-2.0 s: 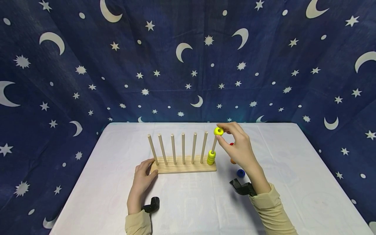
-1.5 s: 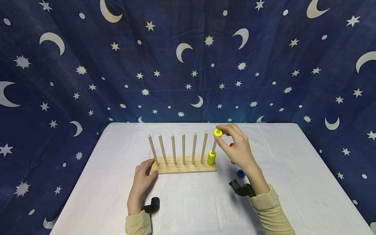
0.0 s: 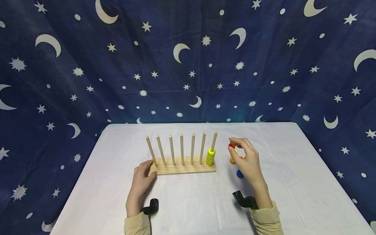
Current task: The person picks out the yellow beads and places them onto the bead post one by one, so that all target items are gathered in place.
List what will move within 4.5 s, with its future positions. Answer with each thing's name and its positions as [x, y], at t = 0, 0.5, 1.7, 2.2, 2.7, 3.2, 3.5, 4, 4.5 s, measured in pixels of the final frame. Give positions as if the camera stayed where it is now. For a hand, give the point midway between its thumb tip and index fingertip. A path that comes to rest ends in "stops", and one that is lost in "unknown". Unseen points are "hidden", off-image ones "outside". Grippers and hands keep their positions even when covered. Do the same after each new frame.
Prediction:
right hand: [231, 144] [241, 144] [249, 151] [250, 154] stops

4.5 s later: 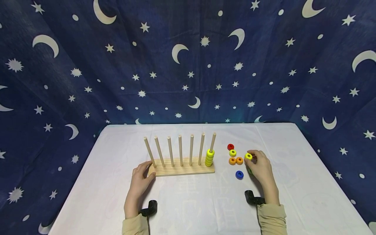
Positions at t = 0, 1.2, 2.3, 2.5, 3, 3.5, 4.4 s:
yellow bead: [248, 157] [253, 150] [245, 141] [242, 139] [232, 136] [224, 134] [214, 133]
right hand: [250, 156] [254, 150] [246, 142] [243, 140] [233, 136] [224, 135] [215, 133]

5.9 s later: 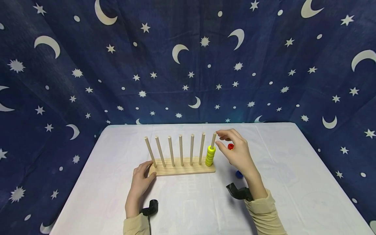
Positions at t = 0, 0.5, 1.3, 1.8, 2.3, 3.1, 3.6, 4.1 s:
right hand: [218, 138] [222, 143] [230, 147] [233, 149] [233, 150] stops

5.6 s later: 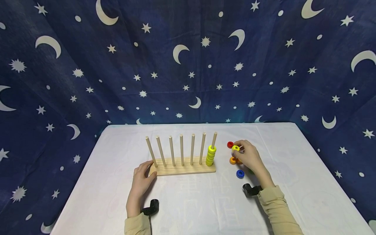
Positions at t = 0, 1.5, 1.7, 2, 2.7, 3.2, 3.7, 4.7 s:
yellow bead: [236, 148] [230, 137] [229, 135] [228, 134] [222, 132] [219, 132] [216, 133] [213, 145]
right hand: [236, 148] [230, 137] [230, 136] [228, 135] [222, 132] [218, 132] [216, 133] unknown

